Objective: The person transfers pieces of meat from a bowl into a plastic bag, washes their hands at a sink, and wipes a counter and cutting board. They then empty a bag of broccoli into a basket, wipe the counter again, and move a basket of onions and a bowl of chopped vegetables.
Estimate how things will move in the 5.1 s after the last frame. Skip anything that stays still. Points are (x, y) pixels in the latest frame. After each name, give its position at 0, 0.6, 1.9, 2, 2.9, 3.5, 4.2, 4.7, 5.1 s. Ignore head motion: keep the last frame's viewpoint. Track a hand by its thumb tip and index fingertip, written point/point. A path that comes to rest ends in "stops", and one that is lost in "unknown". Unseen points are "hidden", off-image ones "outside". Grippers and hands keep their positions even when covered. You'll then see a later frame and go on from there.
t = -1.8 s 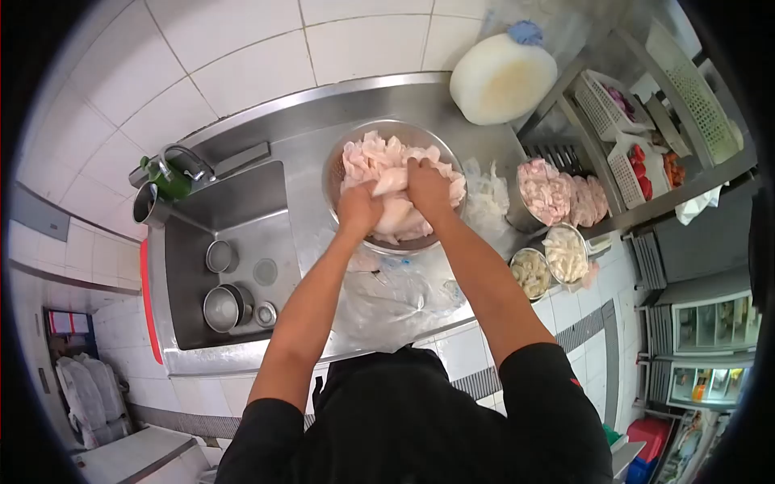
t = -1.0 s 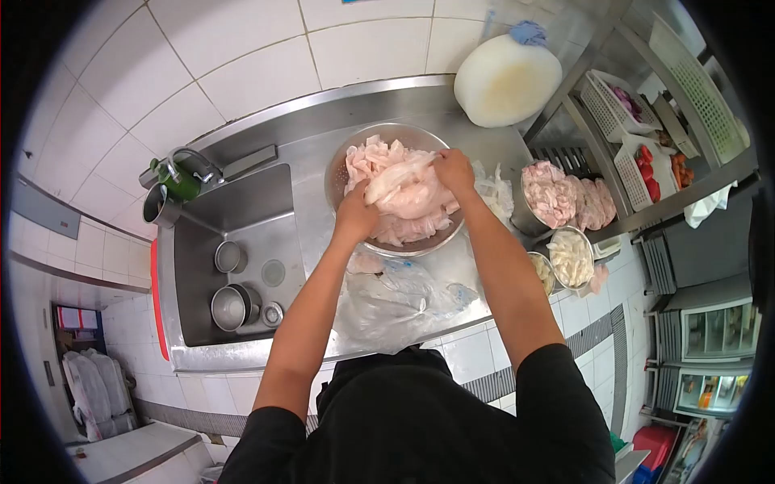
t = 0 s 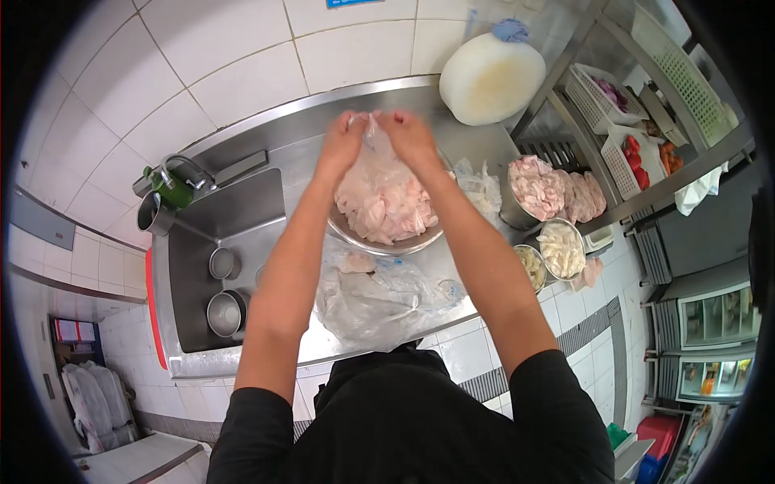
small clear plastic meat bag: (374, 155) (371, 126) (505, 183) (496, 192) (480, 197) hidden hidden hidden hidden
small clear plastic meat bag: (356, 261) (356, 261) (354, 265) (351, 263) (358, 186) (385, 171) (386, 163) (379, 155) (373, 153)
left hand: (362, 119)/(365, 125) (378, 99)/(382, 84) (351, 280)/(355, 268) (341, 270)/(341, 254) (351, 197)/(353, 177) (379, 174)/(380, 165) (396, 167)/(385, 155) (377, 159)/(378, 153) (369, 164)/(363, 159)
right hand: (377, 114)/(387, 133) (363, 128)/(368, 123) (492, 184)/(498, 183) (491, 197)/(501, 197) (363, 184)/(366, 174) (394, 163)/(398, 155) (399, 160)/(398, 152) (388, 143)/(388, 138) (388, 142)/(386, 134)

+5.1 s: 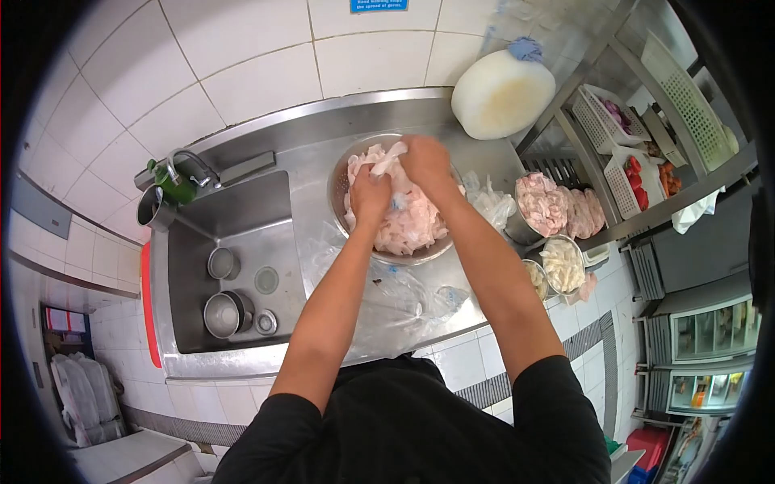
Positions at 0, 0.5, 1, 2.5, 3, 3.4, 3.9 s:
small clear plastic meat bag: (389, 163) (395, 146) (416, 146) (396, 153) (447, 145) (482, 189) hidden
left hand: (385, 174)/(378, 168) (374, 162)/(379, 149) (402, 110)/(408, 124) (421, 98)/(415, 106) (341, 142)/(324, 134) (344, 195)/(346, 190) (304, 176)/(299, 168)
right hand: (406, 154)/(404, 145) (416, 138)/(410, 123) (437, 128)/(424, 130) (400, 144)/(404, 142) (462, 126)/(456, 134) (485, 190)/(497, 177) (462, 238)/(471, 220)

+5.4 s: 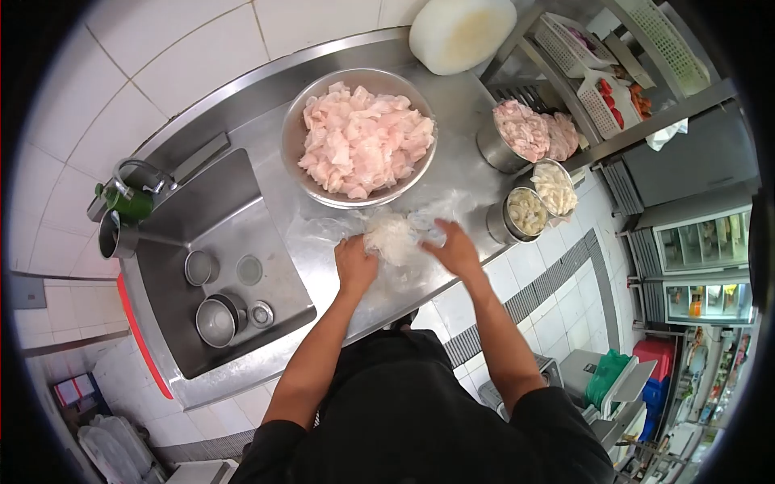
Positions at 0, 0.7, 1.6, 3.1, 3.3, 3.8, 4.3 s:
steel colander of raw meat pieces: (360, 134) (360, 134) (360, 134) (360, 134) (360, 134) (353, 123) (339, 98)
large clear plastic bag: (381, 248) (419, 240) (568, 323) hidden hidden hidden hidden
bunch of crumpled empty plastic bags: (392, 236) (449, 227) (649, 392) hidden hidden hidden hidden
left hand: (372, 254)/(371, 240) (407, 244)/(409, 219) (567, 332)/(575, 315) (433, 370)/(430, 366) (480, 325)/(477, 318) (385, 162)/(385, 161) (427, 197)/(423, 192)
right hand: (423, 245)/(437, 219) (410, 261)/(418, 237) (565, 335)/(575, 324) (511, 436)/(510, 434) (594, 394)/(592, 395) (529, 374)/(526, 371) (480, 296)/(476, 287)

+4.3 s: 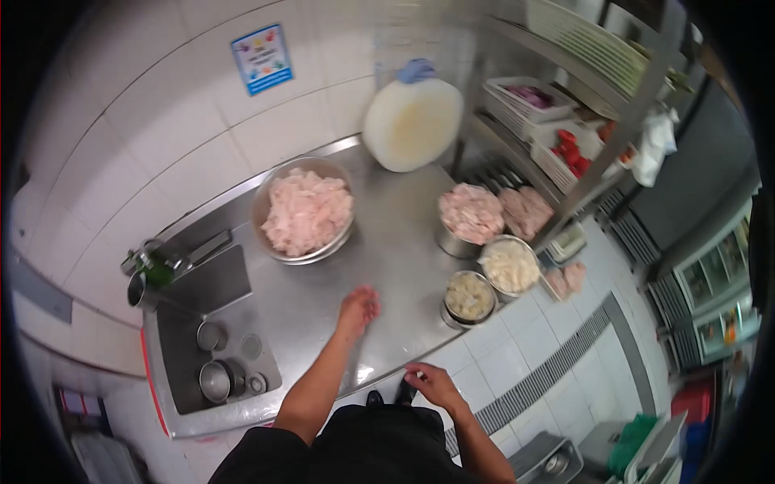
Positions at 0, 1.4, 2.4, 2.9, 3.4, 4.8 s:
left hand: (366, 290)/(367, 286) (168, 279)/(177, 275) (127, 270)/(127, 257) (165, 279)/(176, 271) (186, 269)/(193, 266) (159, 272)/(170, 269)
right hand: (411, 379)/(411, 370) (182, 281)/(184, 282) (138, 258)/(137, 258) (167, 274)/(176, 271) (163, 271)/(165, 277) (166, 272)/(168, 274)

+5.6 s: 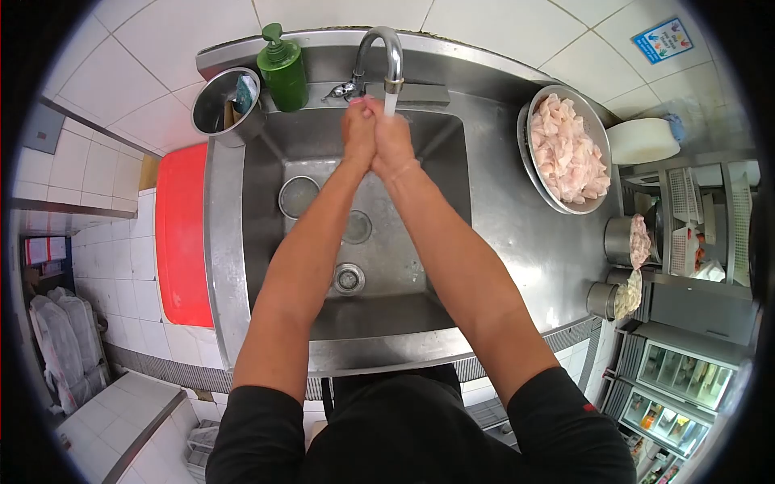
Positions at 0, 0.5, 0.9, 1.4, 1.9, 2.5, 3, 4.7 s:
left hand: (380, 106)/(377, 106) (350, 155)/(355, 128) (375, 144)/(381, 131) (359, 163)/(365, 143) (327, 82)/(334, 83) (359, 247)/(359, 250) (548, 285)/(548, 280) (613, 334)/(613, 332)
right hand: (365, 100)/(363, 110) (349, 131)/(346, 139) (347, 105)/(341, 119) (345, 103)/(351, 99) (371, 98)/(367, 111) (562, 316)/(560, 312) (490, 443)/(488, 442) (599, 420)/(595, 420)

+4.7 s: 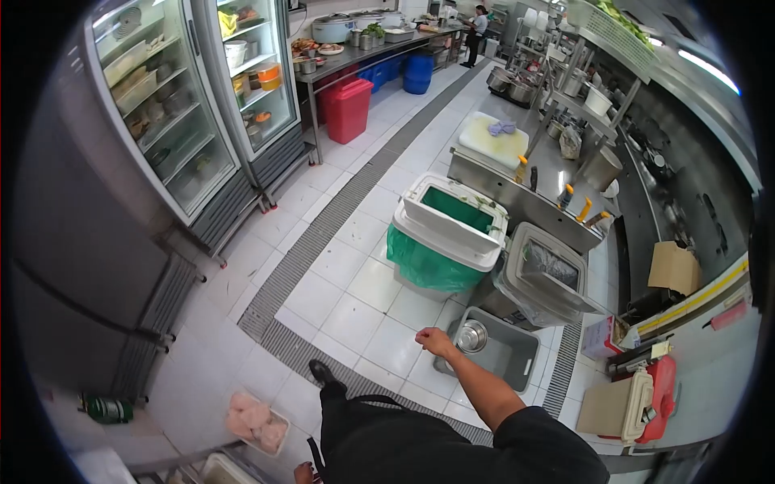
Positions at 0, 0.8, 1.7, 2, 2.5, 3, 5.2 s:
left hand: (311, 465)/(307, 462) (264, 214)/(263, 211) (311, 144)/(310, 146) (365, 95)/(365, 97) (363, 111)/(362, 112) (399, 94)/(398, 95) (453, 60)/(450, 61)
right hand: (417, 339)/(419, 339) (366, 220)/(365, 227) (403, 88)/(405, 91) (449, 92)/(452, 94) (487, 89)/(489, 91) (456, 102)/(456, 106) (492, 55)/(492, 57)

